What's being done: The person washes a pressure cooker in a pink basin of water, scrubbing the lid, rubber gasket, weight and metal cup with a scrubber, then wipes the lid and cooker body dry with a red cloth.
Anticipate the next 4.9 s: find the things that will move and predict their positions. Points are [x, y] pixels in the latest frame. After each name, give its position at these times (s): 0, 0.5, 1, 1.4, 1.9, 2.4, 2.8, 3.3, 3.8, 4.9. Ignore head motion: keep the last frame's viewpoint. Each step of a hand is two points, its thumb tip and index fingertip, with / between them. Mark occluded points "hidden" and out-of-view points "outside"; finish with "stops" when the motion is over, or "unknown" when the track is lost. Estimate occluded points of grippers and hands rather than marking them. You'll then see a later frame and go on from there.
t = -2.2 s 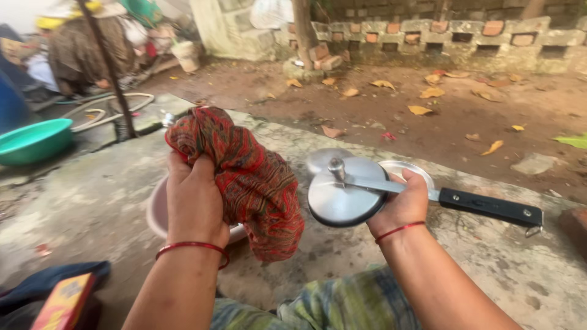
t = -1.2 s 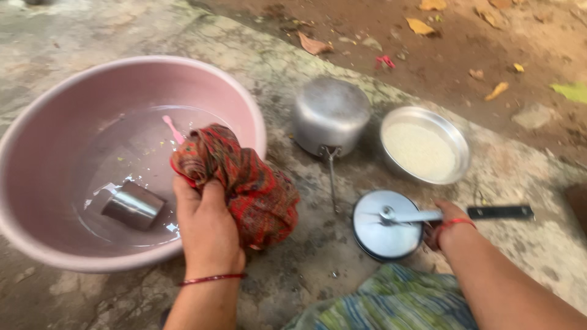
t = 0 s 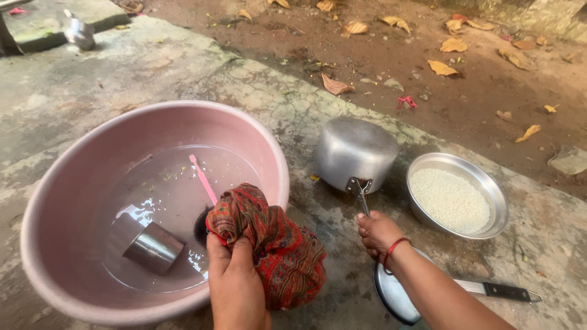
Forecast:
red patterned cloth: [268, 243] [254, 244] [228, 239] [250, 243] [238, 242] [224, 240] [305, 213] [333, 246] [326, 253] [321, 247]
metal pressure cooker body: [356, 154] [361, 223] [350, 252] [348, 244] [348, 263] [343, 277] [355, 268] [347, 268] [353, 268] [354, 274]
left hand: [245, 231]/[240, 204] [227, 232]/[216, 202] [192, 226]/[184, 198] [218, 228]/[214, 205] [200, 225]/[197, 189] [181, 226]/[179, 186] [256, 199]/[265, 151] [344, 278]/[334, 244] [349, 293]/[356, 266] [354, 282]/[350, 266]
right hand: [359, 215]/[362, 223] [413, 298]/[414, 307] [450, 292]/[443, 274] [407, 230]/[410, 219] [422, 229]/[417, 237] [406, 238]/[402, 249] [408, 234]/[391, 244] [407, 221]/[402, 233] [440, 227]/[431, 240] [443, 217]/[430, 236]

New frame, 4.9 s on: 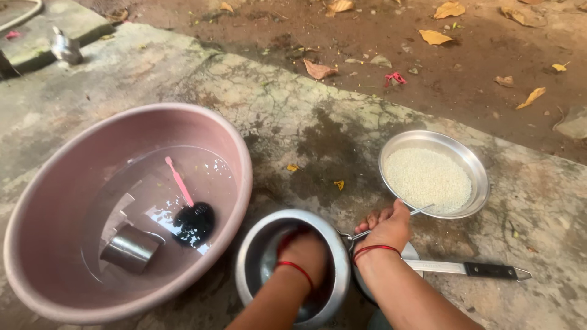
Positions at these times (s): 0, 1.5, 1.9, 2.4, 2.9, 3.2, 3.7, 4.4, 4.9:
red patterned cloth: [289, 240] [291, 240] [318, 252] [311, 229] [295, 237] [289, 235] [295, 253] [262, 248] [365, 199]
metal pressure cooker body: [293, 268] [296, 265] [307, 252] [305, 251] [299, 252] [298, 252] [299, 257] [321, 239] [309, 249]
left hand: [322, 272]/[320, 256] [322, 270]/[321, 239] [304, 246]/[315, 224] [329, 242]/[328, 232] [300, 270]/[289, 246] [299, 233]/[303, 232] [282, 263]/[278, 246] [251, 240]/[254, 208] [373, 235]/[363, 196]
right hand: [403, 201]/[389, 221] [393, 200]/[383, 219] [404, 186]/[396, 209] [398, 187]/[389, 208] [371, 188]/[365, 210] [372, 192]/[367, 213] [355, 191]/[353, 216] [417, 198]/[408, 213] [415, 207]/[400, 208]

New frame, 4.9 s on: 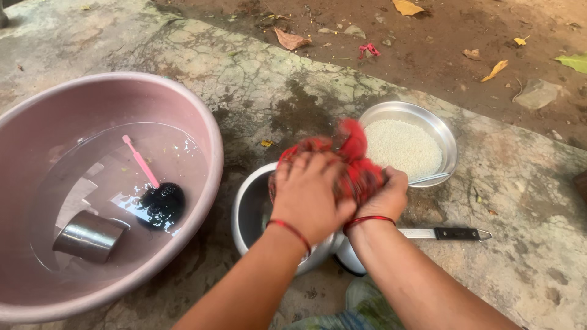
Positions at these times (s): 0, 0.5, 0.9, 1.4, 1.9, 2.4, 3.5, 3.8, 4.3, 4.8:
red patterned cloth: [339, 165] [283, 163] [258, 189] [261, 248] [307, 255] [276, 208] [291, 224] [229, 226] [274, 170] [249, 183]
metal pressure cooker body: [284, 220] [290, 219] [294, 219] [289, 225] [284, 230] [281, 223] [272, 229] [275, 221] [267, 223] [243, 228]
left hand: [348, 200]/[338, 162] [274, 145]/[262, 142] [252, 199]/[233, 180] [268, 276]/[234, 235] [292, 292]/[305, 263] [287, 233]/[248, 203] [295, 234]/[295, 232] [209, 213]/[224, 207] [251, 200]/[247, 163] [250, 200]/[244, 173]
right hand: [389, 172]/[374, 173] [381, 163]/[374, 182] [392, 164]/[380, 181] [390, 161]/[376, 179] [385, 160]/[370, 178] [376, 157]/[364, 178] [341, 165]/[338, 180] [335, 156]/[325, 170] [334, 145]/[295, 140] [287, 229]/[272, 141]

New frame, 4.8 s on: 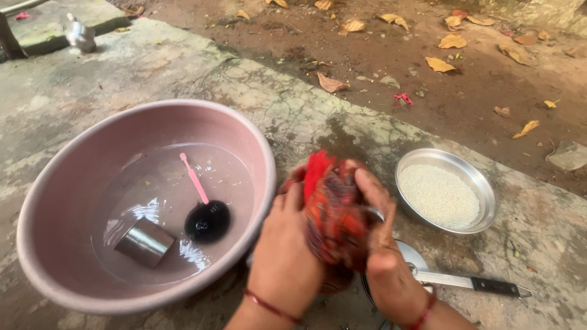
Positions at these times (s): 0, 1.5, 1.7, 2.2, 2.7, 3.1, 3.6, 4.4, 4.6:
red patterned cloth: [332, 211] [284, 189] [293, 222] [309, 221] [341, 216] [308, 233] [323, 223] [314, 234] [305, 261]
metal pressure cooker body: [338, 252] [327, 256] [326, 249] [341, 246] [350, 252] [348, 249] [356, 250] [354, 250] [351, 247]
left hand: [332, 227]/[327, 202] [275, 201]/[277, 178] [274, 206]/[280, 198] [301, 227]/[269, 195] [362, 249]/[355, 217] [310, 224]/[294, 209] [328, 234]/[314, 211] [313, 234]/[296, 214] [297, 231]/[290, 221]
right hand: [391, 257]/[362, 177] [360, 221]/[350, 211] [368, 210]/[359, 206] [363, 228]/[354, 206] [382, 216]/[367, 212] [399, 216]/[378, 217] [395, 215]/[374, 211] [395, 216]/[374, 213] [410, 214]/[386, 212]

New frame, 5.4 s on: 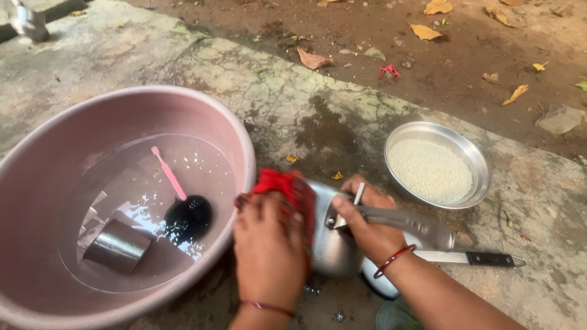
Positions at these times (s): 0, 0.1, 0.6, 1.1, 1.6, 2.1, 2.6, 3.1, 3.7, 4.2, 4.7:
red patterned cloth: [284, 202] [306, 207] [292, 223] [311, 197] [305, 219] [294, 198] [319, 214] [309, 200] [325, 215] [272, 232] [293, 201]
metal pressure cooker body: [326, 229] [339, 243] [331, 233] [337, 237] [349, 225] [326, 226] [333, 234] [340, 241] [331, 247] stops
left hand: [295, 220]/[280, 200] [329, 238]/[315, 207] [297, 214]/[280, 201] [317, 229]/[307, 205] [302, 221]/[288, 196] [299, 228]/[295, 191] [331, 247]/[329, 217] [305, 221]/[302, 200] [358, 244]/[352, 205] [270, 221]/[264, 214] [294, 215]/[281, 195]
right hand: [337, 199]/[345, 199] [344, 190]/[349, 200] [342, 194]/[348, 203] [367, 192]/[358, 196] [406, 186]/[380, 187] [378, 200]/[355, 199] [385, 178]/[359, 184] [388, 184]/[363, 208] [380, 191]/[367, 217] [374, 197]/[365, 219] [356, 202]/[361, 220]

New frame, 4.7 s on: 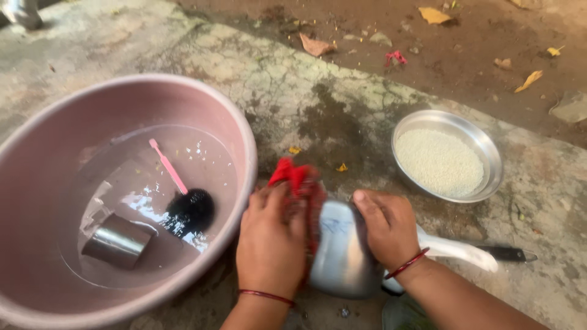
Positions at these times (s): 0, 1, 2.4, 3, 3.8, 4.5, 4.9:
red patterned cloth: [298, 197] [279, 237] [274, 218] [288, 205] [283, 223] [297, 221] [335, 223]
metal pressure cooker body: [338, 248] [339, 255] [336, 204] [318, 215] [327, 237] [337, 242] [365, 249]
left hand: [299, 212]/[285, 191] [275, 211]/[264, 199] [280, 203]/[261, 177] [300, 209]/[275, 189] [289, 204]/[269, 190] [298, 208]/[281, 192] [341, 249]/[332, 208]
right hand: [363, 198]/[368, 216] [352, 202]/[362, 222] [351, 273]/[335, 214] [355, 242]/[331, 205] [370, 194]/[349, 207] [384, 193]/[360, 224] [421, 173]/[377, 206]

